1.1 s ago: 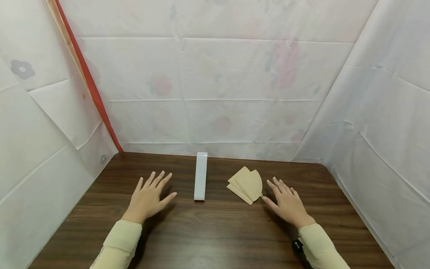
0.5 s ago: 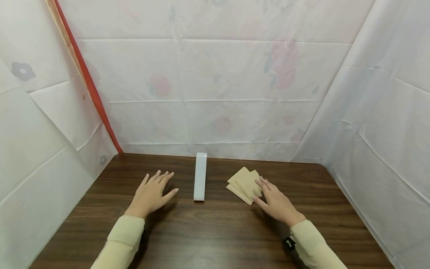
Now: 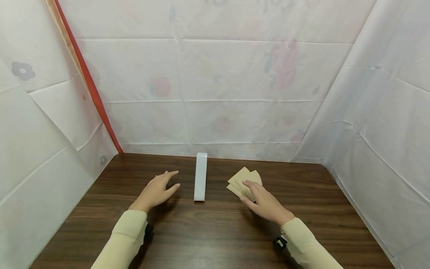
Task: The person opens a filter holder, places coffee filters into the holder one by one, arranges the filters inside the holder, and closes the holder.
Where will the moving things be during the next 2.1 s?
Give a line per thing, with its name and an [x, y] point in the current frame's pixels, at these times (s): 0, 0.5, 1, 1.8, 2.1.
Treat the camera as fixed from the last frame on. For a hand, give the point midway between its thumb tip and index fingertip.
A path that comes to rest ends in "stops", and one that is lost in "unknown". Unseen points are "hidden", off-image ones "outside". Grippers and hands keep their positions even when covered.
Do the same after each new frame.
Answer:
left hand: [172, 179] [176, 174] [181, 171] [184, 168] [187, 166]
right hand: [237, 191] [224, 191] [214, 190] [203, 191] [198, 189]

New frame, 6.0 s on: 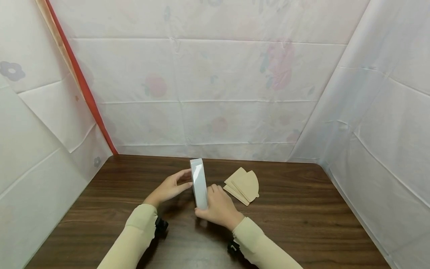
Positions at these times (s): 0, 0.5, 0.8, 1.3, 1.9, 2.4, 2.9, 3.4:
white plastic filter holder with hinged lid: [199, 185] [202, 187] [204, 190] [208, 195] [212, 199] [214, 201] [215, 203] [218, 207]
left hand: [188, 177] [188, 181] [189, 184] [193, 189] [196, 195] [198, 201] [199, 204] [201, 208]
right hand: [196, 204] [201, 204] [204, 206] [209, 211] [216, 213] [217, 214] [220, 213] [224, 214]

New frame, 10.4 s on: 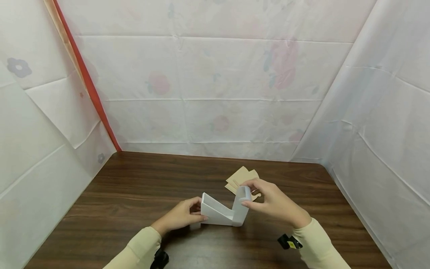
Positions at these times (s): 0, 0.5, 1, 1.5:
right hand: [237, 197] [250, 199] [259, 202] [264, 205]

